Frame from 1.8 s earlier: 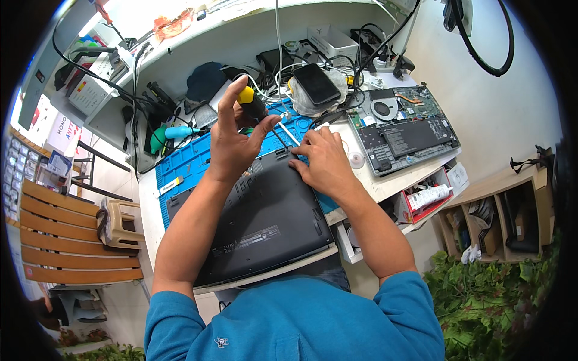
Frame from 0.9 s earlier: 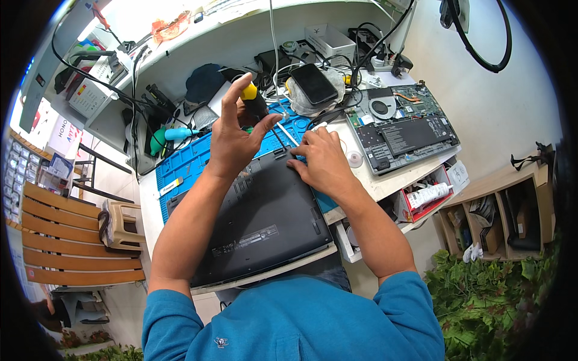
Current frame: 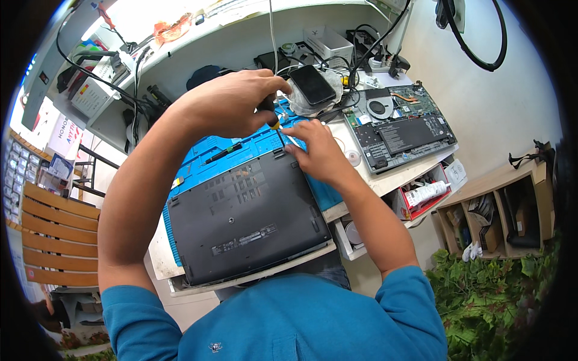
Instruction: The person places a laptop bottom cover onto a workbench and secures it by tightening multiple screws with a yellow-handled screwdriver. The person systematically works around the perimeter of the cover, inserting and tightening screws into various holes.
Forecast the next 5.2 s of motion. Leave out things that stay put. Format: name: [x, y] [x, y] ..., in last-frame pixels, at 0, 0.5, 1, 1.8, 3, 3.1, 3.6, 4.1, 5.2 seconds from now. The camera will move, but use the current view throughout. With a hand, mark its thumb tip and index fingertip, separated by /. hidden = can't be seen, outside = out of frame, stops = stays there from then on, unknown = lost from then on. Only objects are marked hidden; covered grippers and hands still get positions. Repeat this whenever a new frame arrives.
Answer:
yellow and black screwdriver: [268, 113] [278, 125] [279, 123] [280, 102] [128, 159] [128, 157] [191, 182] [270, 209] [292, 223]
left hand: [277, 110]/[283, 92] [292, 100]/[280, 90] [292, 98]/[278, 93] [293, 114]/[286, 89] [140, 157]/[108, 148] [138, 155]/[106, 146] [203, 184]/[146, 145] [286, 218]/[232, 162] [306, 233]/[276, 186]
right hand: [286, 149]/[285, 138] [273, 143]/[281, 137] [270, 141]/[283, 139] [293, 152]/[291, 143] [301, 161]/[299, 154] [304, 162]/[302, 155] [333, 235]/[337, 244] [329, 234]/[326, 243] [325, 235]/[326, 244]

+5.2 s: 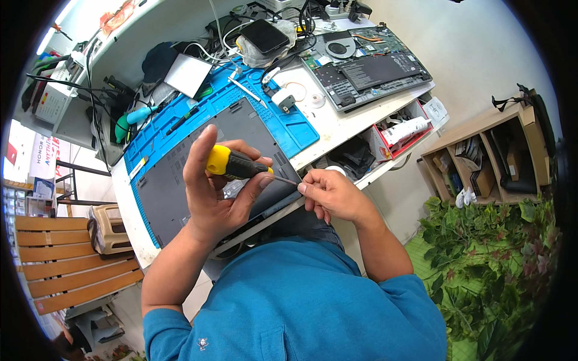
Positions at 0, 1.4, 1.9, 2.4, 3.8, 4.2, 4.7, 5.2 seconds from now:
left hand: [269, 180]/[214, 124] [309, 182]/[309, 159] [315, 185]/[317, 170] [316, 181]/[309, 166] [297, 173]/[304, 154] [305, 170]/[310, 155] [301, 178]/[306, 166] [304, 172]/[304, 158]
right hand: [298, 186]/[303, 196] [301, 184]/[298, 174] [298, 186]/[298, 172] [314, 63]/[285, 49] [304, 184]/[296, 172] [311, 186]/[308, 185] [303, 180]/[306, 195] unknown

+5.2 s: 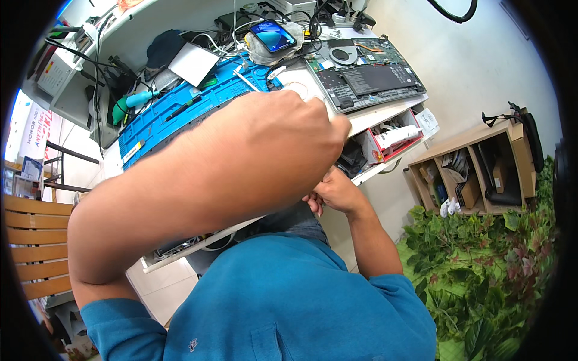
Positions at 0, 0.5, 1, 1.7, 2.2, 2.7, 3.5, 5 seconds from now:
yellow and black screwdriver: hidden hidden [326, 129] [342, 153] [159, 125] [76, 124] [96, 126] [237, 102]
left hand: [310, 162]/[311, 148] [300, 154]/[307, 137] [330, 166]/[352, 122] [327, 173]/[365, 116] [314, 180]/[353, 141] [87, 118]/[52, 115] [106, 123]/[81, 117] [257, 113]/[220, 61]

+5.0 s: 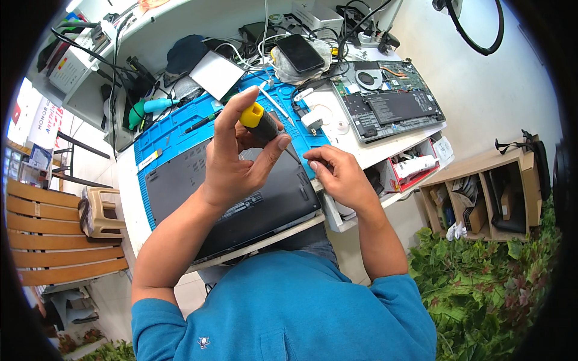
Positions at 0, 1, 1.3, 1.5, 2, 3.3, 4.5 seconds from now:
yellow and black screwdriver: [266, 130] [267, 129] [273, 130] [276, 129] [299, 118] hidden [316, 134]
left hand: [284, 142]/[252, 85] [287, 144]/[255, 88] [290, 145]/[262, 89] [293, 143]/[273, 90] [322, 124]/[317, 102] [324, 128]/[321, 111] [326, 141]/[355, 90]
right hand: [314, 163]/[308, 158] [308, 169]/[302, 159] [308, 167]/[305, 158] [310, 166]/[305, 158] [293, 158]/[298, 148] [294, 159]/[298, 156] [306, 168]/[308, 161]

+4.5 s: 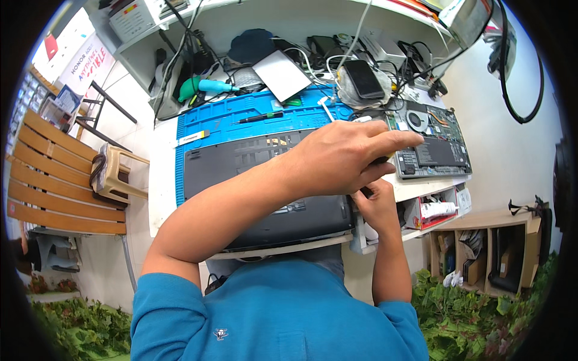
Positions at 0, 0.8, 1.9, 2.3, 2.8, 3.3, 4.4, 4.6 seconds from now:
yellow and black screwdriver: [379, 162] [153, 95] [144, 107] [139, 155] [128, 185] [129, 186] [137, 180] [143, 174]
left hand: [384, 170]/[423, 136] [165, 91]/[134, 73] [158, 102]/[120, 83] [158, 150]/[108, 122] [141, 180]/[99, 160] [144, 181]/[103, 161] [157, 180]/[125, 155] [153, 182]/[145, 157]
right hand: [347, 188]/[350, 182] [353, 194]/[353, 187] [352, 192]/[353, 188] [355, 189]/[355, 187] [357, 187]/[358, 187] [356, 187]/[357, 186] [357, 190]/[358, 188] [306, 178]/[301, 171]

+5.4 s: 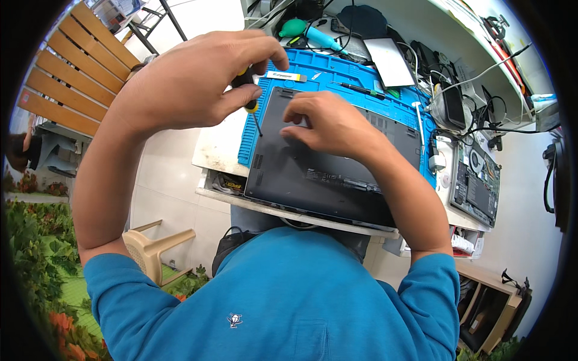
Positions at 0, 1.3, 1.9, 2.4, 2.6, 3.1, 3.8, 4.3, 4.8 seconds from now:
yellow and black screwdriver: [245, 87] [237, 94] [242, 96] [241, 97] [238, 94] [238, 91] [231, 93] stops
left hand: [270, 85]/[276, 66] [234, 91]/[249, 76] [238, 99]/[265, 77] [245, 97]/[258, 80] [235, 91]/[259, 75] [245, 86]/[260, 65] [248, 78]/[248, 60] [249, 76]/[248, 59] [244, 79]/[249, 61]
right hand: [288, 134]/[293, 123] [370, 137]/[373, 133] [378, 133]/[379, 132] [366, 102]/[363, 99] [353, 80]/[346, 75] [350, 77]/[335, 62] [342, 71]/[336, 65] [332, 68]/[329, 66] [332, 69]/[328, 66]

